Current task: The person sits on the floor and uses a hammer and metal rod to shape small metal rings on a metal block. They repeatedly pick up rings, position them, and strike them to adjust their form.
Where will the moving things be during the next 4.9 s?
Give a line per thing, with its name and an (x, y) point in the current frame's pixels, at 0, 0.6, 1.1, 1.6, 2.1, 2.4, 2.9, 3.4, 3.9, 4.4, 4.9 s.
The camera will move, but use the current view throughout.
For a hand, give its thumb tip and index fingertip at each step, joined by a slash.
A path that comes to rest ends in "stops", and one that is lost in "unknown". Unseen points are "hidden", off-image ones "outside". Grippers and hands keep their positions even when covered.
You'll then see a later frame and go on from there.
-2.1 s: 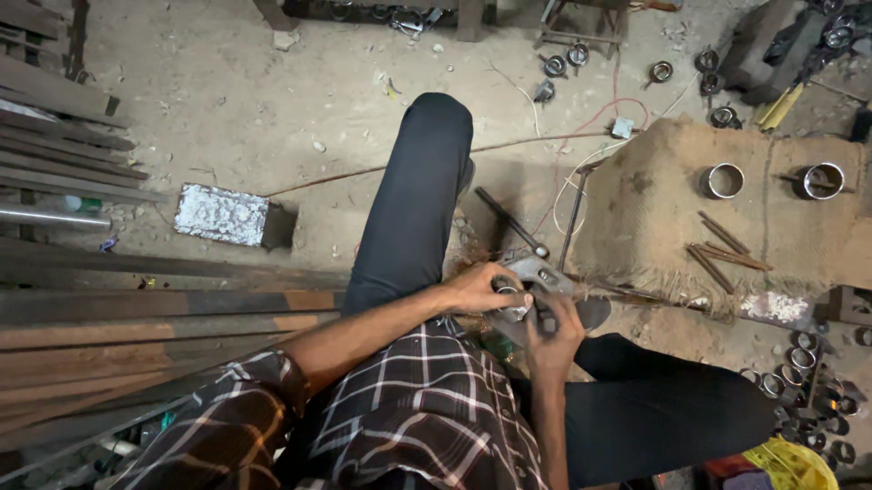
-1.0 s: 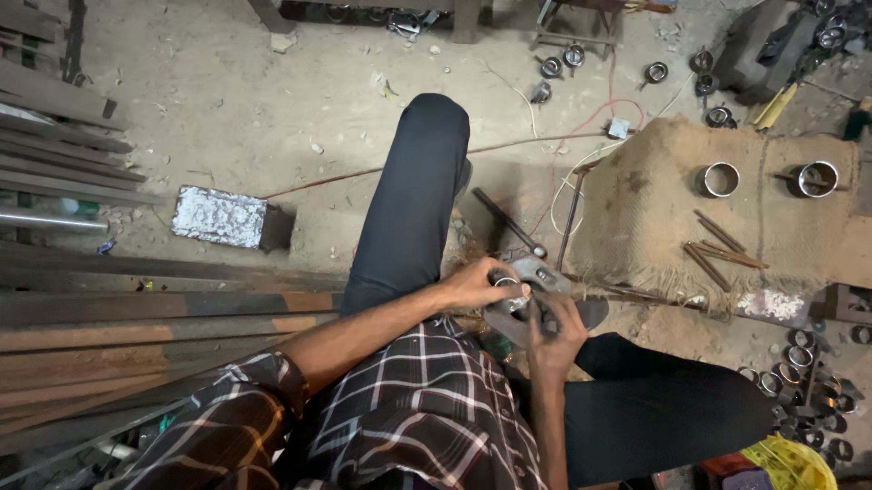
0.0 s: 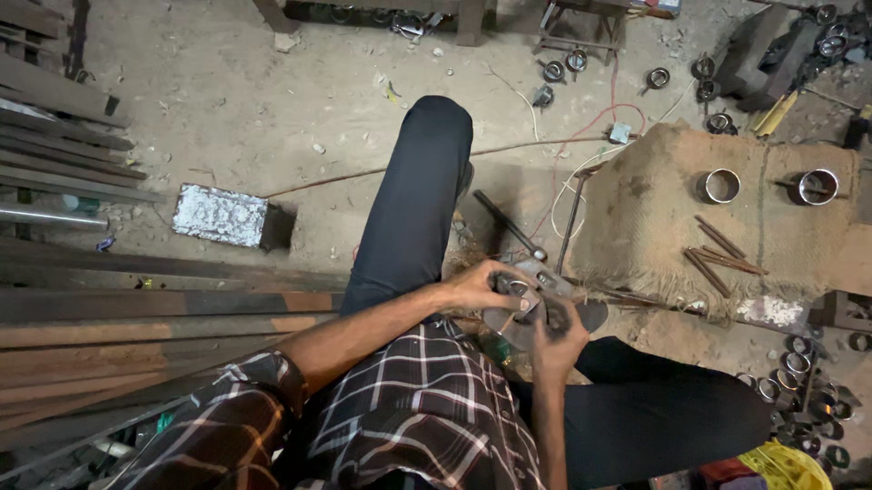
left hand: (521, 312)/(532, 291) (523, 317)/(536, 291) (520, 321)/(538, 292) (522, 320)/(540, 290) (521, 325)/(543, 291) (521, 322)/(543, 287) (521, 314)/(540, 278) (519, 324)/(542, 291) (518, 323)/(544, 283) (515, 321)/(531, 272) (516, 312)/(527, 273)

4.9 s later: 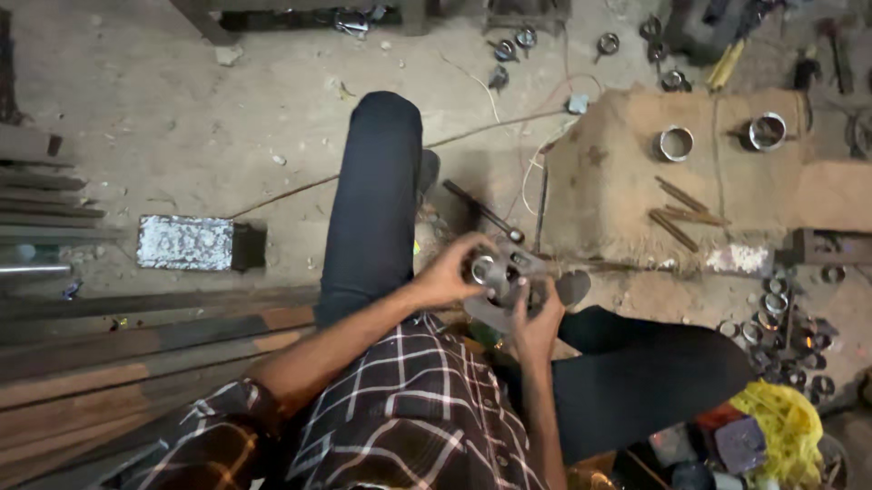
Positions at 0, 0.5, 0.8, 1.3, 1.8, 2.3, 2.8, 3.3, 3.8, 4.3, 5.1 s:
metal ring with cross rod: (486, 271) (503, 259) (501, 254) (484, 258) (477, 265) (472, 264) (493, 262) (491, 262) (483, 265) stops
left hand: (494, 295)/(500, 255) (487, 271)/(503, 240) (486, 270)/(499, 234) (489, 278)/(495, 233) (479, 286)/(483, 251) (482, 281)/(485, 246) (479, 242)/(491, 233) (486, 244)/(487, 241) (478, 255)/(473, 251) stops
right hand: (520, 283)/(526, 279) (521, 283)/(523, 272) (507, 290)/(514, 288) (491, 291)/(494, 287) (481, 291)/(491, 284) (482, 290)/(495, 284) (492, 291)/(496, 288) (496, 290)/(500, 288) (485, 294)/(504, 293) (481, 296)/(486, 293) (481, 299)/(489, 296)

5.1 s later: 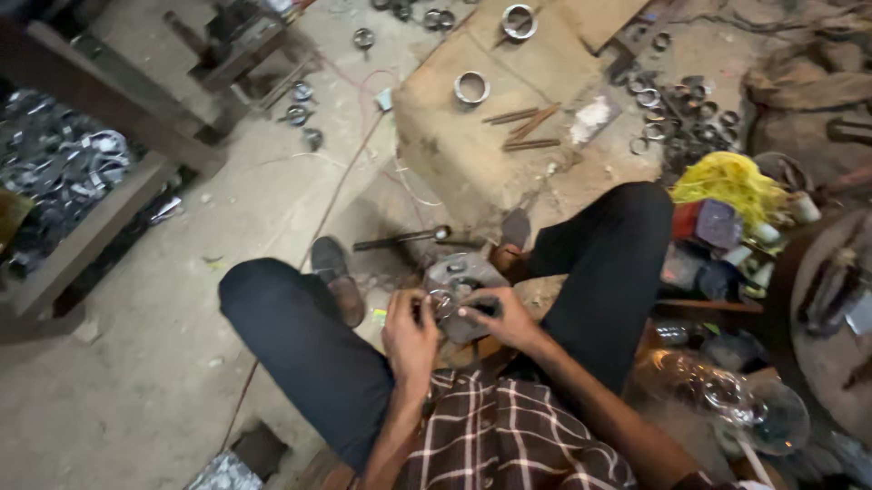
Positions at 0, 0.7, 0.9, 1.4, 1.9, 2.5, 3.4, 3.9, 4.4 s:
metal ring with cross rod: (439, 305) (435, 294) (438, 285) (462, 265) (469, 257) (467, 266) (464, 257) outside outside
left hand: (426, 299)/(422, 297) (424, 305)/(419, 291) (420, 295)/(416, 292) (441, 285)/(428, 278) (449, 281)/(434, 268) (453, 285)/(441, 276) (429, 284)/(423, 258) (402, 276)/(414, 265) (423, 290)/(422, 282)
right hand: (462, 314)/(465, 305) (461, 309)/(463, 304) (463, 300)/(466, 295) (470, 295)/(470, 290) (473, 292)/(470, 285) (470, 298)/(469, 291) (468, 282)/(463, 283) outside (484, 302)/(480, 285)

